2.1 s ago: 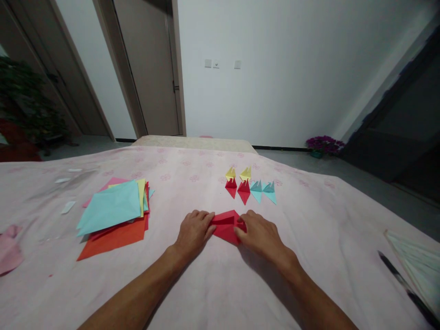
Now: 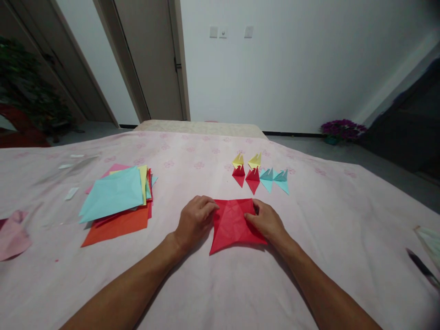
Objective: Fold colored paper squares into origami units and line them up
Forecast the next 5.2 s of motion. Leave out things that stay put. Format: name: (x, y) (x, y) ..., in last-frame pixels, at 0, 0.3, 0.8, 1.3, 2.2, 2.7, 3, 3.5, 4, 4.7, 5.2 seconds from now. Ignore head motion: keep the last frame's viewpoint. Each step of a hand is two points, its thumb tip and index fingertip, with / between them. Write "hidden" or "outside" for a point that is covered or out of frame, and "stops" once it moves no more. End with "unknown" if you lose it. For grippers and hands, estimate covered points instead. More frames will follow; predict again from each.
red origami paper square: (234, 223) (234, 223) (232, 225) (232, 228) (232, 229) (231, 229) (231, 229) (230, 231) (231, 230) (233, 233) (233, 236)
left hand: (214, 211)/(219, 211) (220, 220)/(224, 217) (215, 217)/(218, 215) (213, 215)/(215, 207) (214, 211)/(210, 210) (214, 210)/(209, 208) (213, 207)/(213, 204) (213, 211)/(219, 209) (214, 215)/(220, 213) (228, 237)/(229, 215) (229, 241)/(228, 213)
right hand: (248, 215)/(244, 207) (248, 214)/(244, 210) (245, 214)/(237, 208) (246, 217)/(233, 213) (251, 227)/(232, 219) (249, 229)/(231, 223) (250, 231)/(231, 224) (249, 230)/(233, 226) (246, 230)/(238, 232) (246, 219)/(238, 211) (250, 238)/(235, 221)

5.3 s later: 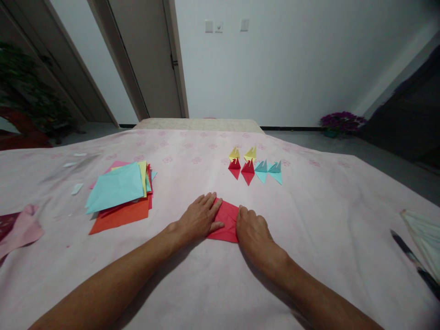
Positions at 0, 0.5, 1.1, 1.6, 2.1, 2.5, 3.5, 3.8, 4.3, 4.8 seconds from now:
red origami paper square: (228, 222) (229, 219) (235, 204) (237, 199) (237, 199) (238, 199) stops
left hand: (224, 226)/(223, 201) (223, 225)/(222, 201) (210, 204)/(216, 197) (214, 203)/(219, 199) (215, 195)/(217, 193) (218, 195)/(219, 196) (221, 203)/(228, 198) (227, 220)/(230, 199) (225, 220)/(227, 198) (219, 212)/(217, 193)
right hand: (246, 229)/(232, 214) (244, 205)/(241, 205) (241, 214)/(230, 208) (237, 208)/(238, 215) (244, 206)/(240, 194) (246, 203)/(243, 192) (247, 204)/(245, 199) (246, 203)/(244, 198) (225, 220)/(230, 200) (233, 219)/(236, 198)

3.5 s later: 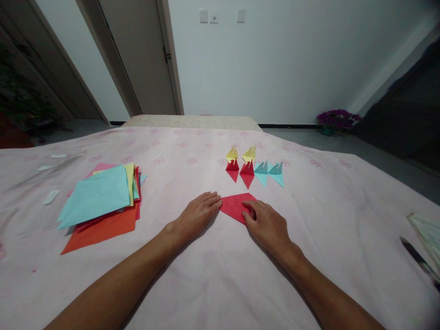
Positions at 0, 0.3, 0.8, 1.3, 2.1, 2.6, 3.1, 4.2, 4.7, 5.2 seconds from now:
red origami paper square: (239, 206) (239, 206) (242, 206) (240, 206) (240, 216) (244, 228) (230, 209) (225, 221) stops
left hand: (218, 211)/(226, 205) (225, 231)/(228, 206) (223, 231)/(224, 205) (216, 221)/(213, 199) (223, 202)/(226, 190) (222, 216)/(227, 212) (202, 217)/(208, 218) (195, 218)/(198, 220) (193, 218)/(200, 214) (196, 219)/(199, 221)
right hand: (247, 211)/(244, 204) (246, 211)/(244, 205) (223, 231)/(228, 206) (232, 228)/(235, 205) (255, 216)/(250, 229) (251, 218)/(255, 228) (236, 245)/(223, 221) (233, 244)/(222, 239) (229, 245)/(223, 245) (244, 231)/(231, 224)

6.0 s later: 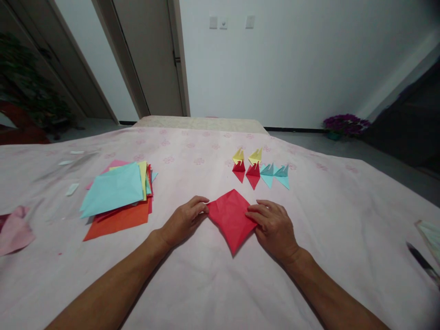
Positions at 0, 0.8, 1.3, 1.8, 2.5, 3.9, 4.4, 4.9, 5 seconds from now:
red origami paper square: (233, 218) (234, 203) (233, 203) (233, 203) (232, 203) (235, 216) (236, 227) stops
left hand: (207, 214)/(210, 214) (209, 202)/(209, 204) (211, 209)/(213, 203) (210, 213)/(211, 206) (208, 211)/(206, 212) (207, 211)/(208, 214) (208, 211)/(209, 211) (207, 210)/(208, 203) (207, 210)/(209, 203)
right hand: (260, 223)/(246, 215) (244, 209)/(249, 216) (248, 209)/(253, 214) (251, 208)/(260, 214) (251, 206)/(261, 214) (249, 201)/(250, 186) unknown

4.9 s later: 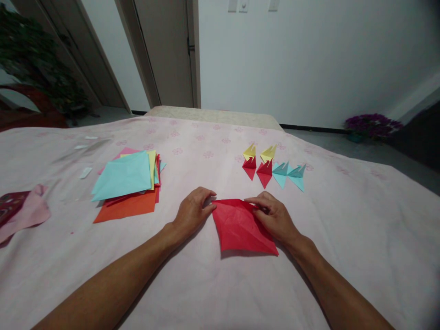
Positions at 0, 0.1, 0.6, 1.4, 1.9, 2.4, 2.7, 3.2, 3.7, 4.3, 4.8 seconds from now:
left hand: (214, 205)/(216, 198) (214, 205)/(217, 199) (214, 202)/(217, 203) (217, 207)/(218, 208) (216, 216)/(228, 209) (220, 219)/(227, 210) (218, 215)/(222, 209) (219, 209)/(220, 207) (218, 205)/(218, 206) stops
right hand: (255, 208)/(245, 203) (254, 208)/(243, 204) (254, 214)/(242, 211) (250, 220)/(238, 218) (255, 230)/(245, 223) (251, 244)/(238, 224) (260, 247)/(241, 224) (238, 234)/(234, 225) (242, 224)/(246, 238) (247, 226)/(255, 241) (249, 228)/(254, 240)

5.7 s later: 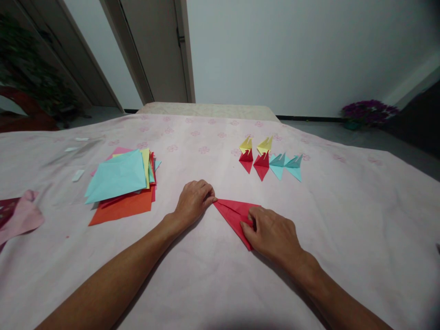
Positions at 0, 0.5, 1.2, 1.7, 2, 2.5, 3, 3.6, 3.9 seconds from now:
red origami paper square: (241, 217) (240, 216) (242, 218) (243, 219) (244, 220) (246, 222) (248, 224) (249, 224) (246, 217)
left hand: (217, 198)/(212, 198) (214, 195)/(211, 195) (223, 240)/(226, 208) (224, 254)/(234, 220) (222, 258)/(234, 225) (217, 262)/(233, 230) (250, 235)/(255, 209) (238, 227)/(239, 199) (226, 206)/(224, 208)
right hand: (248, 221)/(253, 226) (243, 229)/(232, 220) (245, 233)/(231, 222) (248, 242)/(233, 236) (265, 247)/(237, 247) (275, 251)/(244, 254) (266, 253)/(247, 263) (276, 211)/(266, 204) (276, 209)/(268, 201)

